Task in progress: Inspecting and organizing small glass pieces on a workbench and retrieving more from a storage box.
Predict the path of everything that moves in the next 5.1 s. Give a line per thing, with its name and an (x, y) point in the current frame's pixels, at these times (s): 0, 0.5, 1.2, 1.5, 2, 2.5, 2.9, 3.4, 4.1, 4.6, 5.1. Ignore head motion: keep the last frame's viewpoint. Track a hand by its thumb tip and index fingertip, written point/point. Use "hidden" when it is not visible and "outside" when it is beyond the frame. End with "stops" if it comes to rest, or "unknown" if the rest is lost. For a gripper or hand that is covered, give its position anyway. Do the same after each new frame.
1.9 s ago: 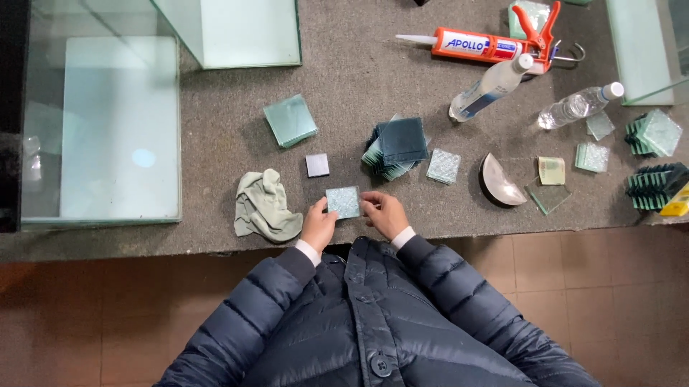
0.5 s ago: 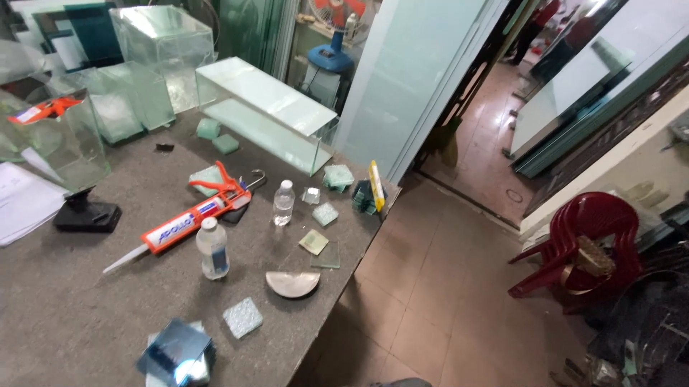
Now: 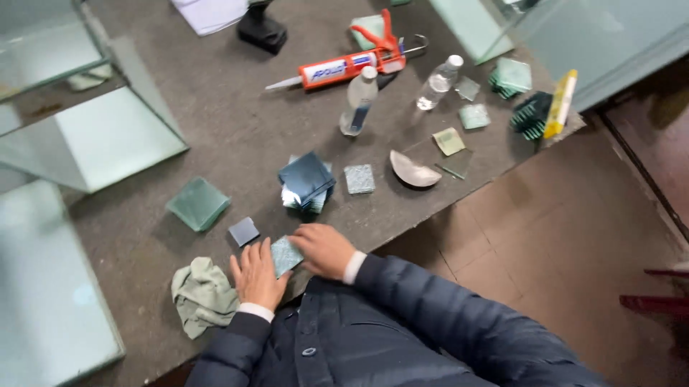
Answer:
stack of patterned glass squares: (284, 256) (280, 258) (280, 258) (280, 258) (277, 259) (276, 260) (273, 260) stops
patterned glass square: (360, 178) (353, 180) (365, 195) (315, 254) (270, 259) hidden hidden hidden hidden hidden hidden
left hand: (288, 274)/(267, 240) (298, 274)/(273, 240) (283, 274)/(255, 246) (262, 273)/(236, 260) (270, 273)/(256, 261) (271, 272)/(259, 261) (266, 273)/(249, 261) (270, 269)/(248, 258) (270, 271)/(246, 260) (265, 275)/(239, 266) (268, 276)/(240, 267)
right hand: (306, 265)/(291, 238) (361, 196)/(352, 163) (371, 210)/(363, 181) (328, 274)/(313, 238) (293, 270)/(267, 244) (293, 272)/(263, 247) (288, 265)/(293, 235) (283, 267)/(287, 235) (300, 258)/(306, 228) (358, 193)/(349, 167) (360, 195)/(350, 168)

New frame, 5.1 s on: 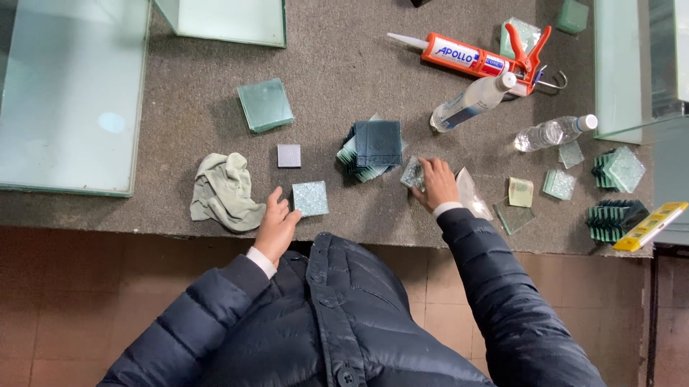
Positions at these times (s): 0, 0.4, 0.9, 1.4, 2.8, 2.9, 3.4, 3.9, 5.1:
patterned glass square: (415, 173) (416, 175) (352, 213) (309, 193) hidden hidden hidden hidden hidden
patterned glass square: hidden hidden (420, 174) (420, 174) (420, 174) (420, 174) (420, 174) (420, 174) (314, 194)
left hand: (299, 210)/(277, 187) (297, 211)/(278, 188) (297, 205)/(280, 182) (296, 205)/(283, 175) (308, 214)/(299, 162) (307, 218)/(302, 166) (306, 214)/(305, 178) (310, 216)/(305, 168) (298, 205)/(287, 172)
right hand: (413, 189)/(420, 159) (417, 195)/(424, 162) (356, 229)/(359, 189) (323, 213)/(304, 176) (323, 219)/(325, 167) (326, 218)/(322, 167) (327, 216)/(321, 176) (373, 213)/(377, 190) (326, 218)/(318, 183)

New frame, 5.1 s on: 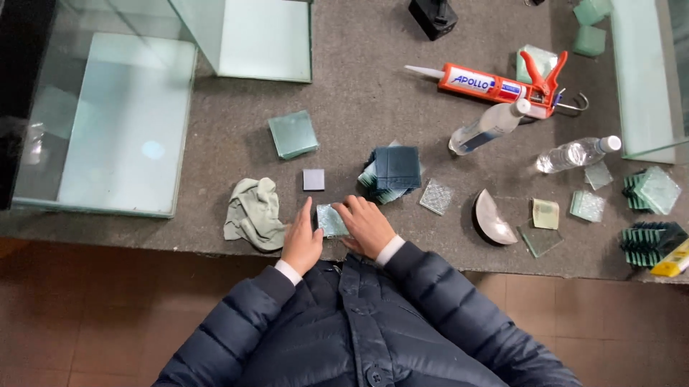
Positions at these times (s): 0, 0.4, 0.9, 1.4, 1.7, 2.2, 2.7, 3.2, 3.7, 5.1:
patterned glass square: (436, 197) (436, 197) (436, 197) (431, 197) (429, 195) (370, 242) hidden hidden hidden hidden
left hand: (320, 229)/(310, 198) (318, 232)/(308, 206) (319, 232)/(309, 201) (319, 236)/(305, 204) (318, 238)/(302, 206) (314, 239)/(300, 209) (318, 235)/(305, 205) unknown
right hand: (345, 242)/(338, 209) (338, 239)/(325, 209) (337, 237)/(325, 209) (425, 217)/(433, 187) (427, 208)/(434, 178) (376, 261)/(370, 217) (346, 237)/(321, 203) unknown

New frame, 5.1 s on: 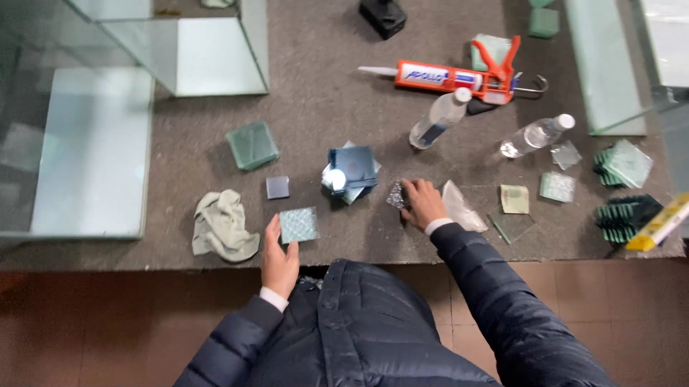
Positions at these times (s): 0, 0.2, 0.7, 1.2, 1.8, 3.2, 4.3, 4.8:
stack of patterned glass squares: (298, 225) (298, 225) (295, 225) (301, 224) (287, 227) (291, 236) outside outside
patterned glass square: (399, 197) (387, 223) (292, 223) hidden hidden hidden hidden hidden
left hand: (292, 241)/(274, 215) (287, 243)/(267, 216) (289, 240)/(270, 218) (302, 231)/(283, 215) (276, 244)/(260, 234) (301, 258)/(287, 250) outside outside
right hand: (404, 212)/(404, 180) (393, 241)/(393, 206) (314, 240)/(294, 207) (301, 217)/(317, 213) (303, 253)/(281, 202) (310, 246)/(278, 211) outside outside

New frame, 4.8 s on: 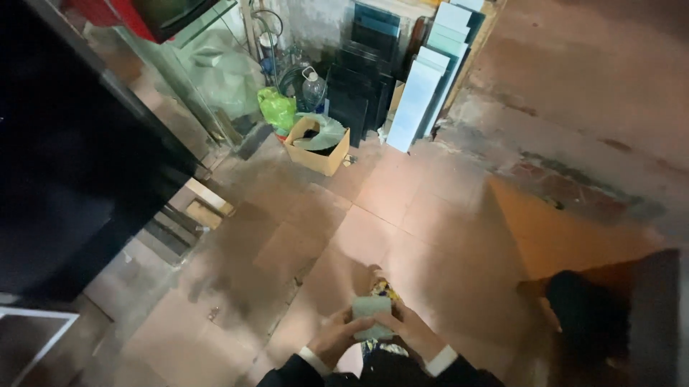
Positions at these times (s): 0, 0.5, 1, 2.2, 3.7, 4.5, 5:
stack of patterned glass squares: (372, 317) (330, 173) (311, 109) (333, 136) (338, 145) (336, 168) hidden
spiral glass sculpture: (321, 133) (321, 133) (321, 133) (321, 136) (320, 126) (307, 106) (315, 121)
left hand: (372, 319)/(375, 306) (330, 166)/(329, 172) (307, 104)/(309, 117) (321, 132)/(318, 132) (322, 113)/(319, 123) (309, 92)/(309, 103) (314, 107)/(314, 118)
right hand: (376, 313)/(373, 305) (331, 167)/(329, 172) (311, 91)/(312, 105) (335, 133)/(337, 136) (339, 140)/(343, 147) (335, 164)/(344, 170) (328, 152)/(334, 161)

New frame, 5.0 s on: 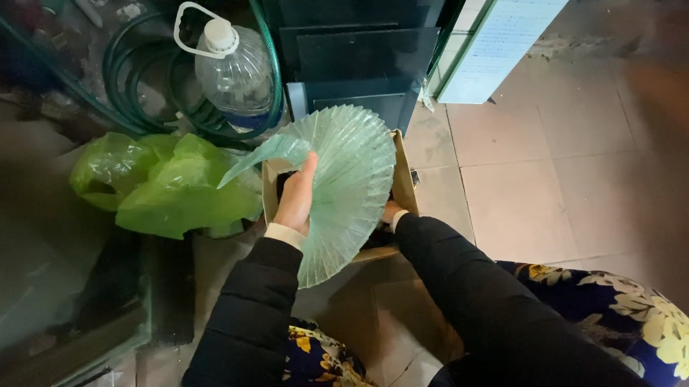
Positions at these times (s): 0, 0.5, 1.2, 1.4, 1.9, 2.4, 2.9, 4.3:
spiral glass sculpture: (334, 188) (344, 197) (357, 207) (352, 205) (344, 203) (335, 202) (349, 199) (342, 190)
small mirror pieces: (415, 177) (415, 177) (415, 177) (408, 180) (407, 181) (411, 203) (450, 151) (394, 179)
left hand: (314, 154)/(307, 172) (342, 149)/(319, 168) (376, 169)/(353, 187) (366, 173)/(346, 192) (349, 179)/(348, 193) (340, 185)/(334, 192) (346, 184)/(327, 182) (370, 159)/(366, 169)
right hand: (362, 208)/(372, 208) (387, 220)/(378, 208) (407, 193)/(410, 177) (404, 192)/(402, 171) (399, 183)/(400, 175) (403, 212)/(411, 197) (442, 153)/(444, 154) (400, 168)/(398, 170)

